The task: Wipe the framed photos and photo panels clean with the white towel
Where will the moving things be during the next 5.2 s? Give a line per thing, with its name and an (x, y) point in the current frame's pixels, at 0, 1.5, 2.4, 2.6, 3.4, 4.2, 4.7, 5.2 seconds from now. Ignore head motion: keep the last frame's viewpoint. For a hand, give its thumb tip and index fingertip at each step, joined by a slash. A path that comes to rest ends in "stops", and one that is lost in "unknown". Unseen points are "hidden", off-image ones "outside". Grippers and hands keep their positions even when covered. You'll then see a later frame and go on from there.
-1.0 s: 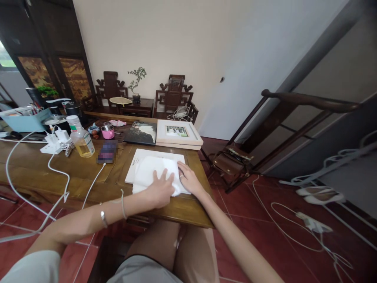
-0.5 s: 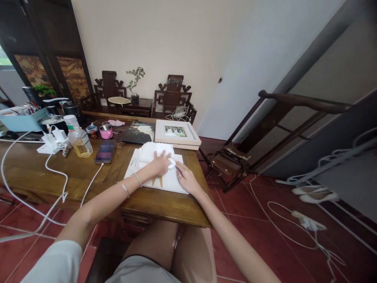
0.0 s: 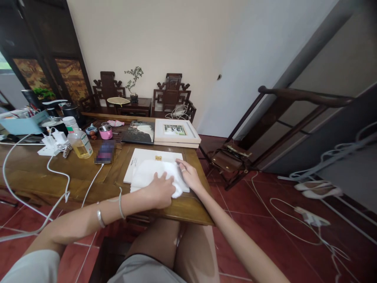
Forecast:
white towel: (156, 176) (155, 174) (146, 146) (150, 157) (137, 153) (138, 149) (134, 158) (127, 135)
left hand: (167, 194)/(171, 191) (167, 195)/(171, 189) (153, 156)/(157, 157) (158, 169)/(163, 168) (143, 163)/(144, 165) (128, 146)/(129, 146) (134, 167)/(140, 167) (131, 146)/(139, 142)

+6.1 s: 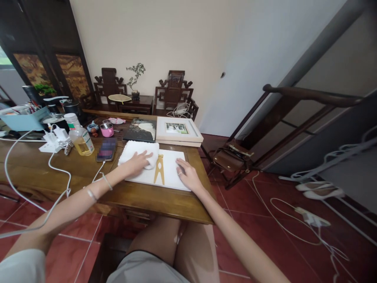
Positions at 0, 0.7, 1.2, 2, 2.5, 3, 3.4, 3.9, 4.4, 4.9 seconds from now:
white towel: (140, 154) (141, 150) (135, 172) (152, 176) (155, 153) (154, 164) (166, 174) (155, 157) (161, 150) (154, 172)
left hand: (137, 165)/(147, 168) (142, 158)/(152, 160) (133, 186)/(145, 189) (155, 197)/(165, 195) (161, 162)/(167, 162) (160, 178)/(167, 177) (174, 193)/(177, 196) (162, 169)/(168, 168) (167, 159)/(172, 160) (161, 192)/(167, 189)
right hand: (178, 168)/(173, 161) (178, 168)/(173, 161) (178, 168)/(173, 161) (178, 168)/(173, 161) (178, 168)/(173, 161) (178, 167)/(173, 161) (186, 159)/(181, 155) (176, 169)/(172, 162) stops

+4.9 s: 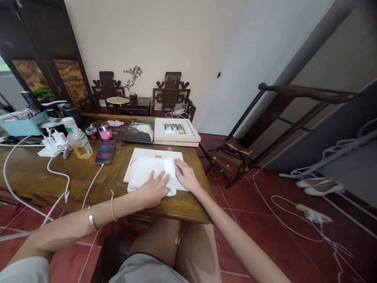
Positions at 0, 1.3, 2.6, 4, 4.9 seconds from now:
white towel: (153, 173) (147, 151) (130, 179) (139, 151) (144, 151)
left hand: (160, 193)/(165, 189) (155, 158)/(160, 158) (128, 197)/(141, 198) (143, 163)/(149, 164) (150, 158)/(155, 161)

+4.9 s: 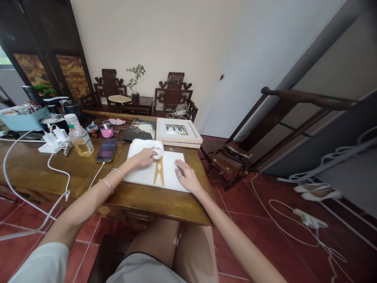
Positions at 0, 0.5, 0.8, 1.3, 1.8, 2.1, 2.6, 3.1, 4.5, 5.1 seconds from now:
white towel: (145, 150) (153, 171) (155, 152) (155, 175) (170, 153) (159, 153) (154, 184) (156, 159) (137, 151) (131, 168)
left hand: (152, 158)/(156, 161) (157, 189)/(166, 191) (163, 159)/(169, 161) (163, 196)/(168, 195) (178, 159)/(179, 162) (167, 163)/(171, 163) (168, 206)/(172, 201) (165, 173)/(168, 173) (141, 161)/(145, 164) (130, 184)/(136, 190)

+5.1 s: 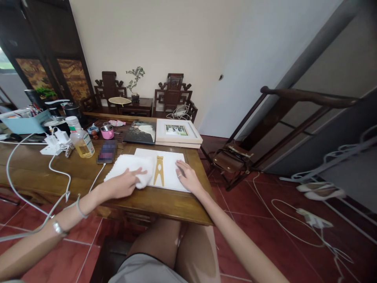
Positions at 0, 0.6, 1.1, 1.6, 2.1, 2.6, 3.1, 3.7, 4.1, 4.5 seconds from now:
white towel: (131, 169) (152, 158) (153, 160) (156, 172) (166, 153) (164, 159) (161, 172) (154, 183) (154, 153) (152, 185)
left hand: (131, 185)/(137, 191) (159, 173)/(165, 173) (161, 176)/(166, 176) (165, 192)/(170, 191) (177, 157)/(177, 162) (172, 172)/(177, 171) (168, 189)/(171, 188) (167, 202)/(171, 199) (163, 163)/(166, 163) (164, 205)/(169, 201)
right hand: (177, 170)/(173, 163) (177, 170)/(173, 163) (177, 170)/(173, 163) (180, 172)/(173, 163) (178, 169)/(173, 164) (187, 162)/(182, 157) (179, 168)/(174, 162) stops

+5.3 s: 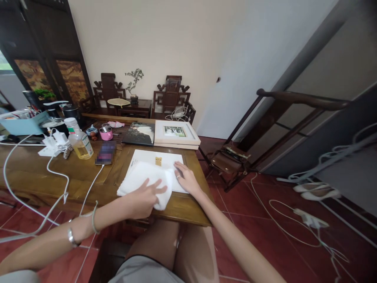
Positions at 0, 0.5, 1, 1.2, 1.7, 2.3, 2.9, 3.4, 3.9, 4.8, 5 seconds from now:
white towel: (147, 181) (136, 159) (131, 166) (134, 156) (133, 170) (129, 177) (147, 153) (152, 173) (156, 158) (165, 180) (156, 180)
left hand: (148, 201)/(157, 204) (141, 173)/(147, 176) (135, 180)/(138, 186) (139, 167)/(143, 171) (136, 184)/(140, 190) (130, 191)/(138, 198) (154, 162)/(157, 166) (157, 190)/(165, 191) (165, 171)/(169, 171) (177, 201)/(179, 200) (169, 197)/(170, 197)
right hand: (176, 171)/(171, 165) (176, 171)/(171, 165) (176, 171)/(172, 165) (176, 171)/(172, 165) (176, 171)/(172, 165) (175, 171)/(172, 165) (176, 171)/(171, 165) (177, 173)/(171, 165) (177, 172)/(171, 165) (183, 163)/(179, 159) (178, 168)/(173, 163)

